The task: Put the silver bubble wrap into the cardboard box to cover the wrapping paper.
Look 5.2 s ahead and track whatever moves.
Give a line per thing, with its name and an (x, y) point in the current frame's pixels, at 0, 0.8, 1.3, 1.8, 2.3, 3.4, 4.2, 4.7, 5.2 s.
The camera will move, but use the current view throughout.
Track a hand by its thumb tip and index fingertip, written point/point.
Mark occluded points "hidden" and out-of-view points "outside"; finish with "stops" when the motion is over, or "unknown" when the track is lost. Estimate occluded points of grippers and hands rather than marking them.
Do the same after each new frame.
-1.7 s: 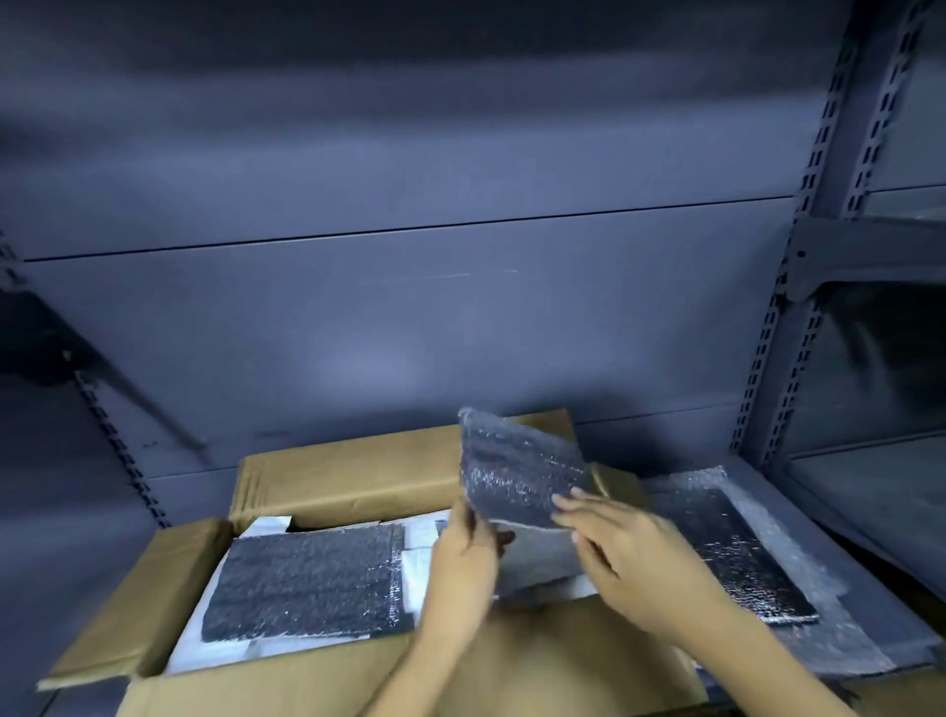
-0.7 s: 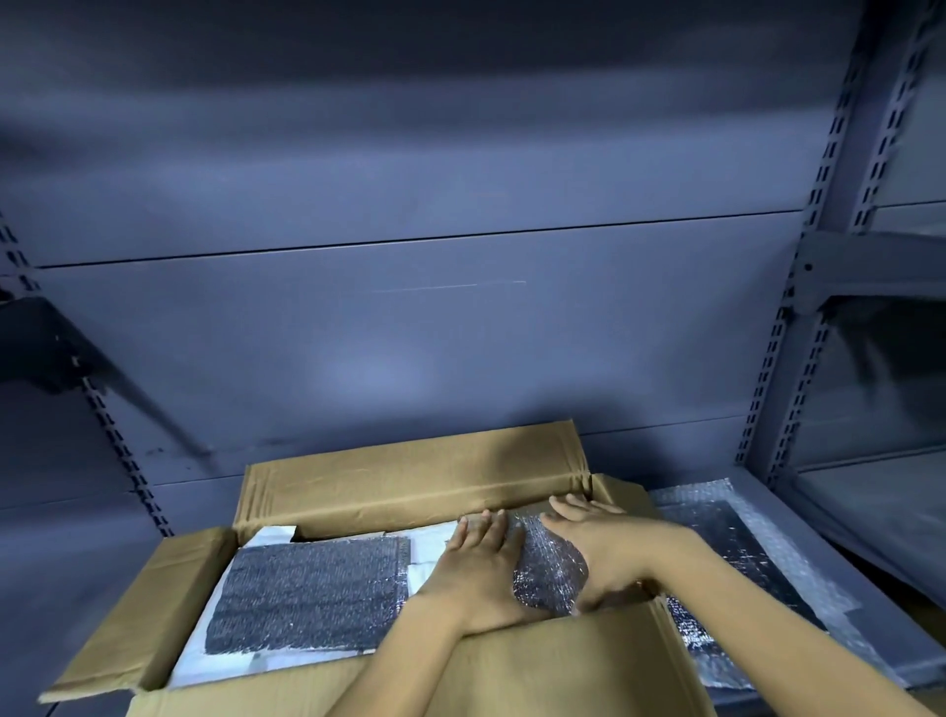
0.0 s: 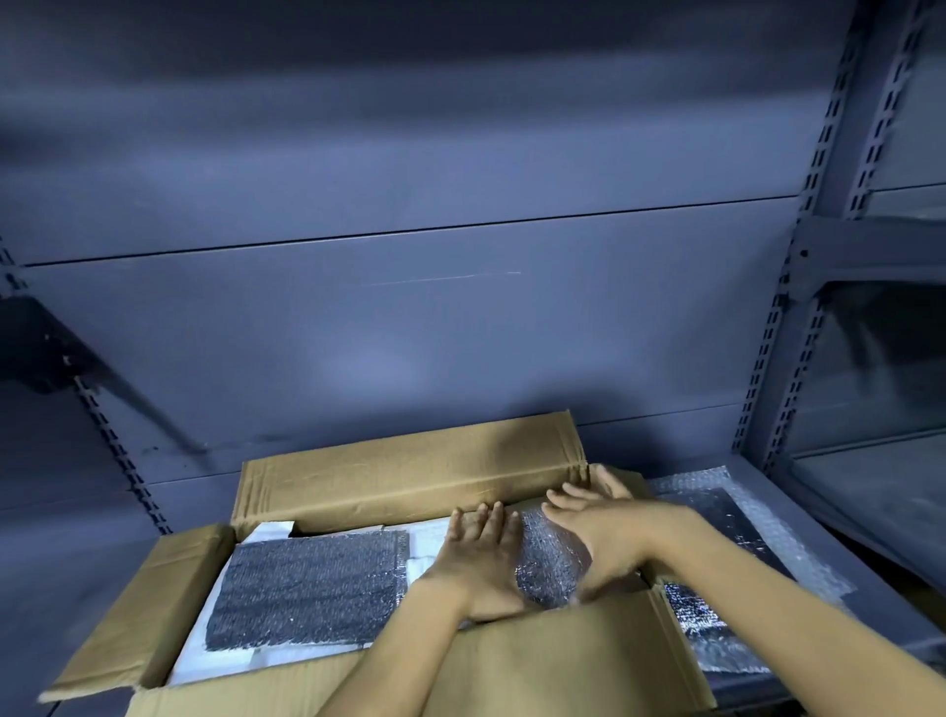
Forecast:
silver foil bubble sheet: (717, 554) (717, 554) (731, 565) (722, 552) (739, 476) (300, 571) (282, 577) (288, 580) (291, 590)
left hand: (546, 604)/(516, 503) (591, 599)/(605, 518) (575, 539)/(571, 490) (450, 540)/(465, 532) (449, 541)/(462, 536) (243, 601)/(268, 548) (261, 614)/(251, 548) (328, 587)/(308, 519) (318, 578)/(301, 527)
right hand: (559, 594)/(538, 493) (705, 646)/(678, 586) (724, 647)/(696, 572) (719, 596)/(742, 617) (776, 494)/(760, 503) (345, 622)/(354, 532) (302, 650)/(316, 566) (286, 643)/(325, 533) (285, 563)/(336, 526)

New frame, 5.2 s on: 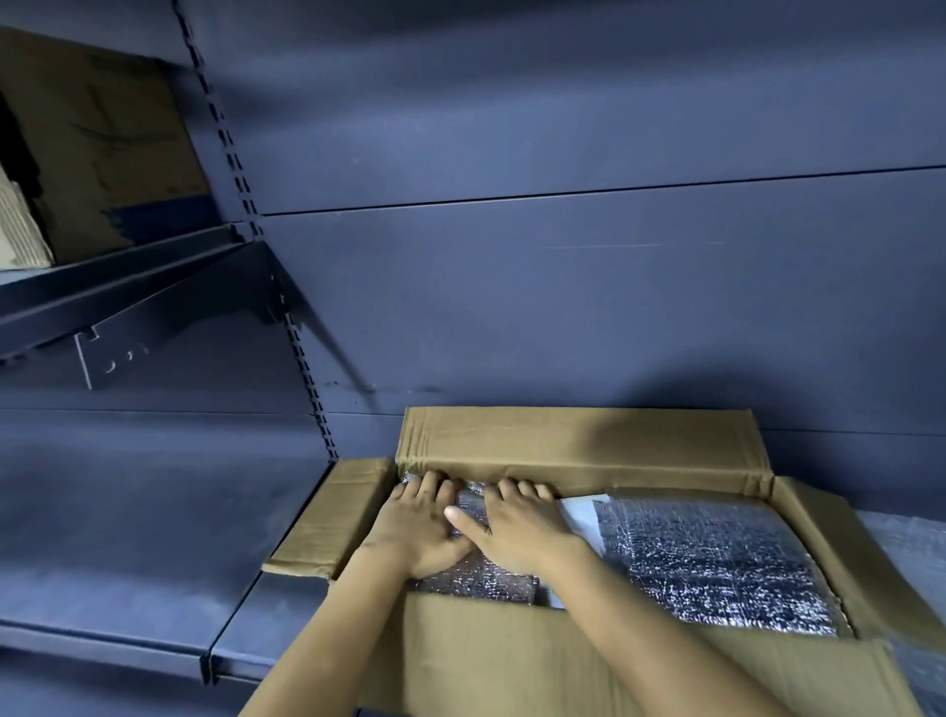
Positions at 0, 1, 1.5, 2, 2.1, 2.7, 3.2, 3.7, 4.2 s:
silver foil bubble sheet: (470, 535) (466, 542) (438, 524) (474, 541) (470, 542) (464, 542) (464, 539) (454, 539) (451, 544)
left hand: (477, 528)/(452, 476) (433, 595)/(458, 503) (571, 513)/(587, 477) (478, 600)/(485, 521) (458, 590)/(479, 515) (439, 584)/(504, 484) (471, 576)/(494, 489) (485, 580)/(509, 543) (479, 604)/(442, 616)
right hand: (460, 509)/(485, 483) (502, 600)/(484, 484) outside (876, 550)/(859, 537) (723, 543)/(698, 544) (549, 568)/(524, 541) (557, 554)/(547, 539) (574, 569)/(554, 545) (565, 528)/(547, 527)

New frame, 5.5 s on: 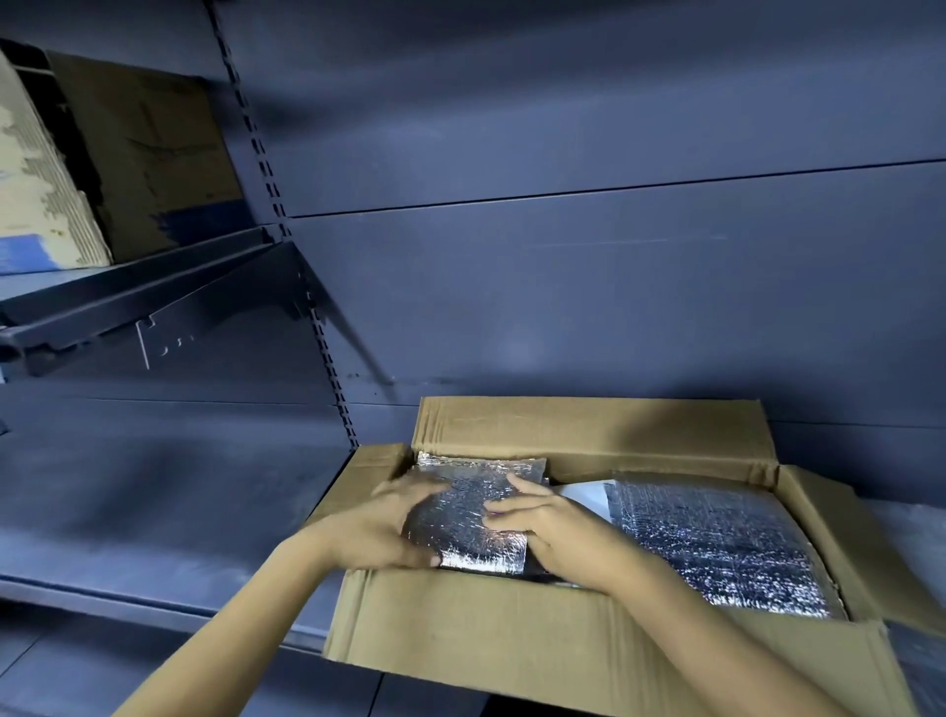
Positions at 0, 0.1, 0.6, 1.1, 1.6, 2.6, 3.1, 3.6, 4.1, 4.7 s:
clear bubble wrap sheet: (912, 553) (912, 553) (912, 553) (912, 553) (912, 553) (912, 553) (912, 553) outside outside (749, 486)
left hand: (440, 554)/(455, 482) (440, 559)/(457, 475) (427, 554)/(459, 470) (472, 485)/(442, 458) (477, 489)/(447, 467) (482, 465)/(469, 456) (864, 588)/(867, 562) (938, 634)/(884, 605) (933, 629)/(888, 602) (641, 493)/(626, 468)
right hand: (528, 519)/(480, 505) (528, 517)/(484, 503) (496, 552)/(469, 490) (477, 552)/(484, 477) (483, 545)/(492, 477) (655, 489)/(635, 471) outside outside outside (728, 543)/(698, 516)

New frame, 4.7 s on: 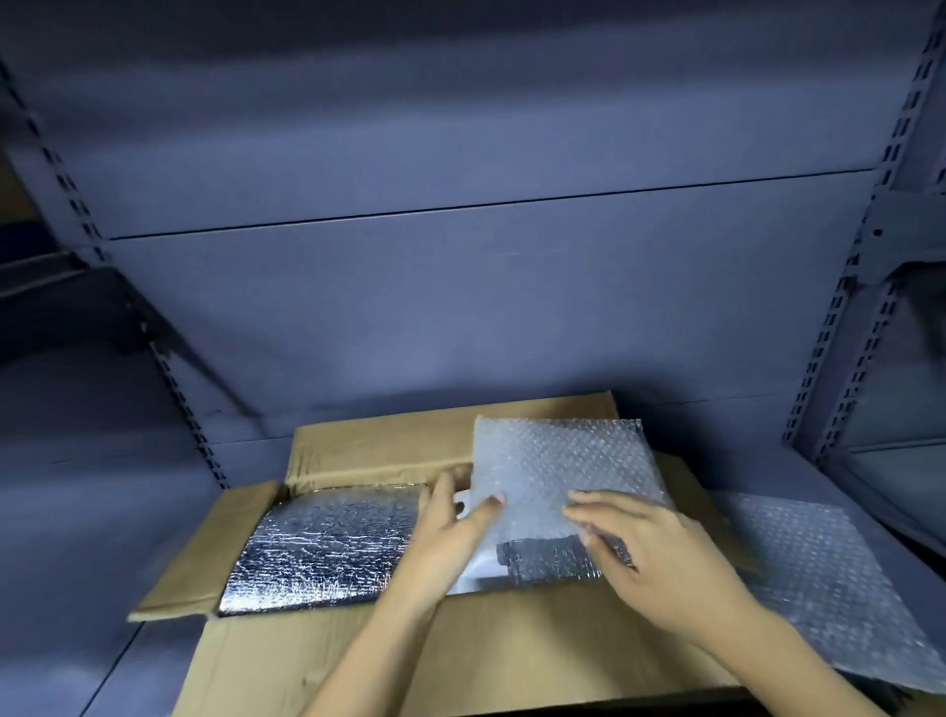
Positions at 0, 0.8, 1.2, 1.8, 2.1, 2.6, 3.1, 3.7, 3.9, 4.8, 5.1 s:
clear bubble wrap sheet: (565, 478) (557, 506) (566, 516) (564, 519) (568, 524) (570, 522) (574, 522) (561, 528) (559, 529) (566, 534) (575, 530)
left hand: (507, 495)/(495, 472) (553, 579)/(561, 477) (549, 577)/(548, 479) (563, 581)/(555, 483) (574, 582)/(557, 485) (568, 581)/(557, 481) (559, 575)/(558, 482) (555, 503)/(523, 487) (555, 502)/(519, 488) (553, 480)/(523, 479) (622, 498)/(607, 483)
right hand: (578, 528)/(557, 507) (594, 570)/(559, 521) (621, 573)/(566, 466) (649, 567)/(558, 479) (642, 568)/(560, 480) (645, 544)/(581, 479) (610, 522)/(589, 505) (563, 484)/(568, 481) (561, 483)/(569, 483) (568, 467)/(591, 463) (746, 456)/(739, 442)

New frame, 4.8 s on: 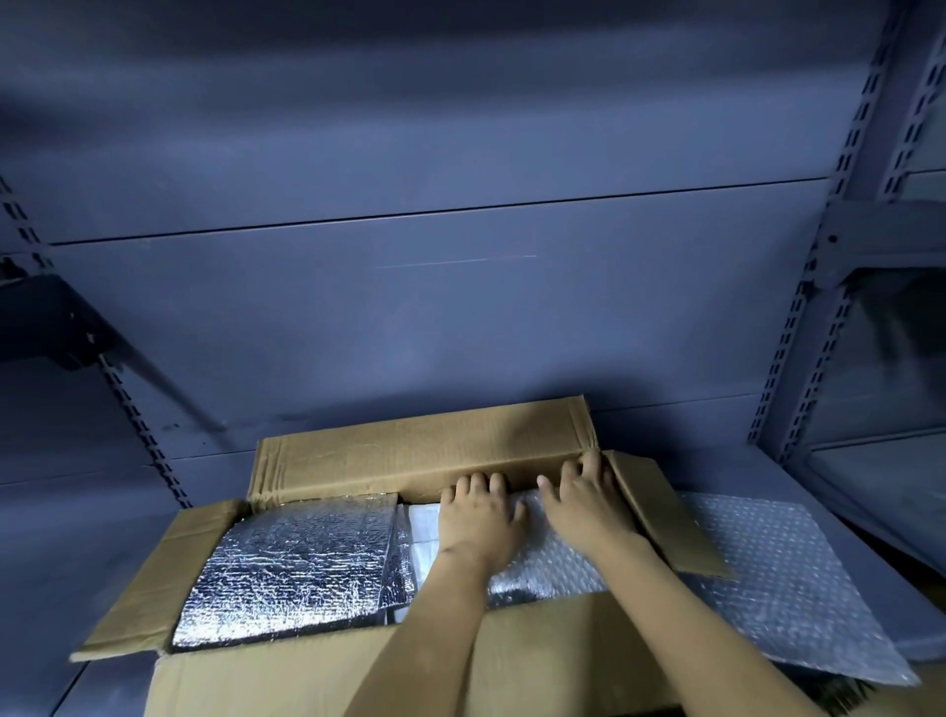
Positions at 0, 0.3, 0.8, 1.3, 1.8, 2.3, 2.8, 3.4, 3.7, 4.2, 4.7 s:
clear bubble wrap sheet: (776, 579) (776, 579) (749, 574) (763, 486) (673, 413) (390, 499) (323, 548) (324, 551) (327, 553) (320, 562) (310, 566)
left hand: (526, 489)/(496, 488) (593, 506)/(579, 490) (717, 585)/(688, 560) (718, 593)/(696, 561) (595, 463)/(580, 449) (302, 496)/(309, 476) (263, 575)/(243, 512) (269, 627)/(299, 523) (270, 630)/(305, 515) (269, 615)/(296, 512) (299, 598)/(306, 542)
right hand: (541, 474)/(564, 469) (712, 460)/(706, 447) (775, 603)/(858, 589) (835, 504)/(814, 459) (738, 432)/(738, 389) (459, 485)/(492, 410) (369, 553)/(395, 469) (362, 606)/(392, 513) (380, 604)/(345, 511) (382, 579)/(348, 509) (311, 557)/(342, 504)

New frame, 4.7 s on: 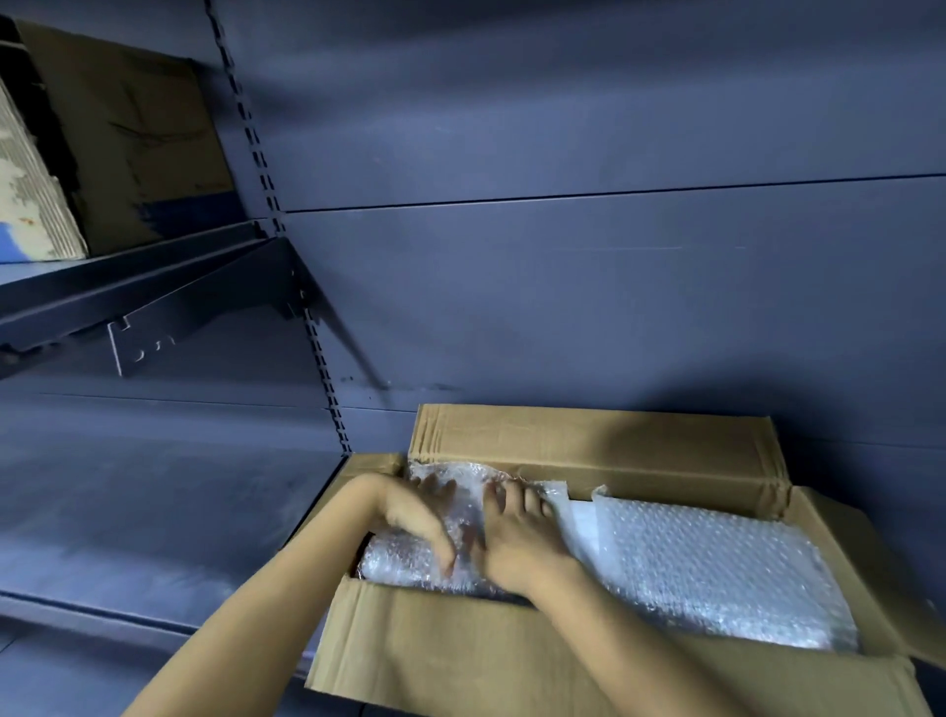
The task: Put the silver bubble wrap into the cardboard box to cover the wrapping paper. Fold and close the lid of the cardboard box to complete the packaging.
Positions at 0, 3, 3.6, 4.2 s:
clear bubble wrap sheet: (466, 532) (523, 542) stops
brown cardboard box: (603, 574) hidden (606, 603) (606, 583)

